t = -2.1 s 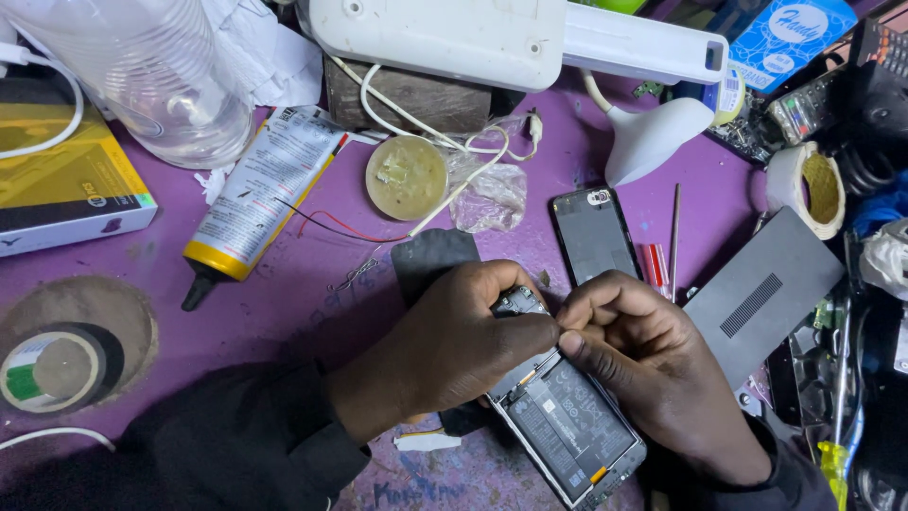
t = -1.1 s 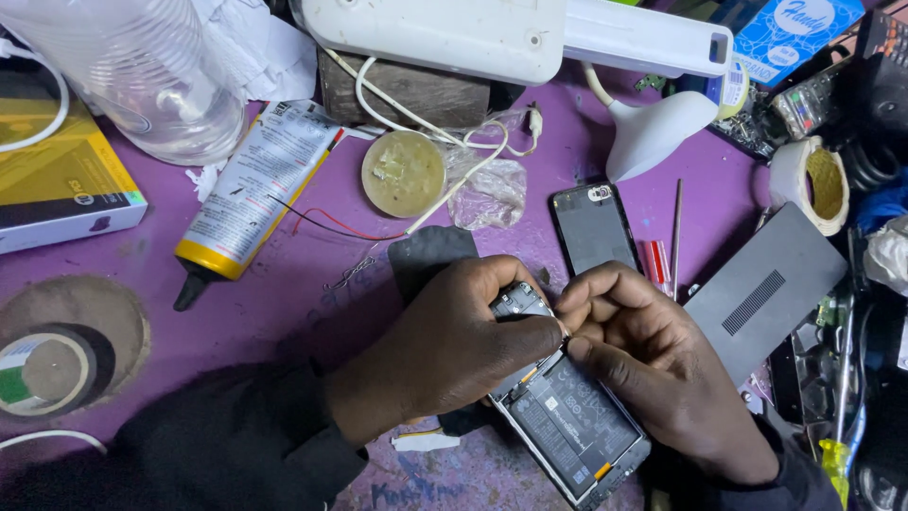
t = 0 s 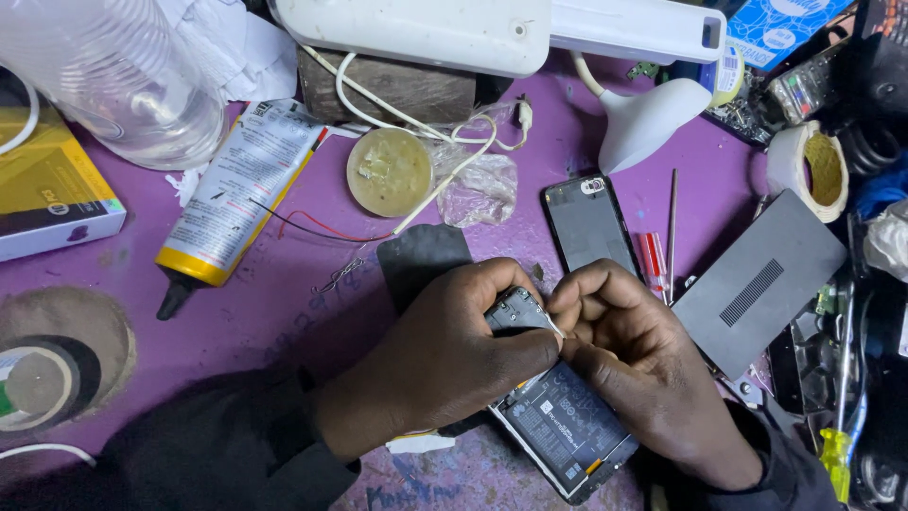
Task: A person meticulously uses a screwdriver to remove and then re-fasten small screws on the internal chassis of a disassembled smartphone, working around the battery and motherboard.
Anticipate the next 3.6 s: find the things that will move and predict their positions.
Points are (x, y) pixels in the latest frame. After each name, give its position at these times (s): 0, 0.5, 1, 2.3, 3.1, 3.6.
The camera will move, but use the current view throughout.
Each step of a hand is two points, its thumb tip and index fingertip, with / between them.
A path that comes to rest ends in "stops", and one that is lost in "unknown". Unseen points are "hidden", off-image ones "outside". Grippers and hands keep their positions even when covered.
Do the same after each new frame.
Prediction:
opened smartphone with exposed battery: (555, 402) (556, 397) (564, 401) (569, 400) (575, 397) (576, 395)
left hand: (543, 342)/(538, 332) (551, 338)/(544, 328) (559, 336)/(548, 322) (565, 336)/(548, 324) stops
right hand: (556, 341)/(556, 313) (556, 340)/(557, 310) (570, 337)/(557, 311) (578, 340)/(565, 314) stops

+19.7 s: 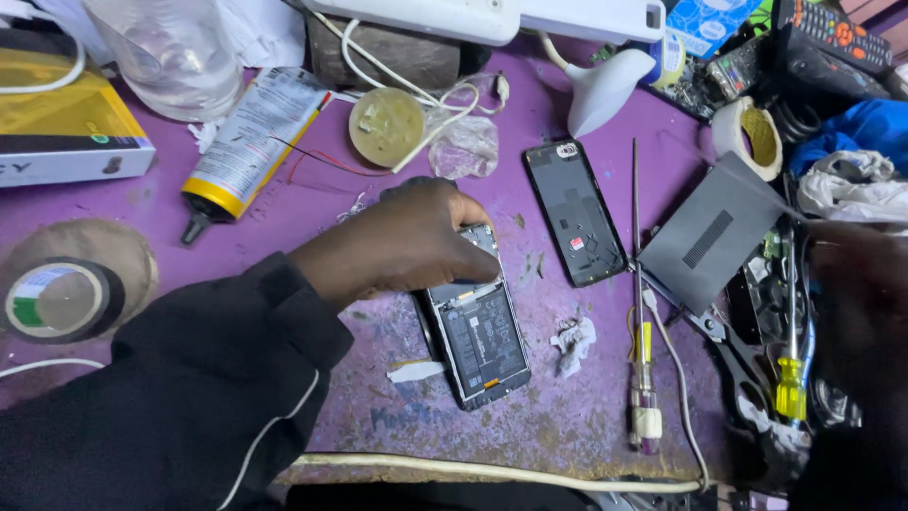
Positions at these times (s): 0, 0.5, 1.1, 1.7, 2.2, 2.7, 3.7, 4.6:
opened smartphone with exposed battery: (472, 321) (486, 316) (523, 294) (535, 302) (537, 300) (537, 304) (536, 306) (537, 318)
red-handled screwdriver: (777, 203) (690, 226) (663, 146) stops
left hand: (485, 275)/(472, 272) (486, 280)/(489, 247) (557, 254)/(569, 233) (515, 295)/(560, 246) (523, 299)/(569, 242) (521, 302)/(546, 248) (521, 307)/(547, 266) (521, 314)/(543, 279)
right hand: (820, 249)/(803, 229) (670, 261)/(662, 248) (605, 233)/(597, 231) (601, 229)/(601, 228) (625, 214)/(620, 216) (648, 203)/(642, 206) (600, 241)/(593, 239) (592, 257)/(575, 251)

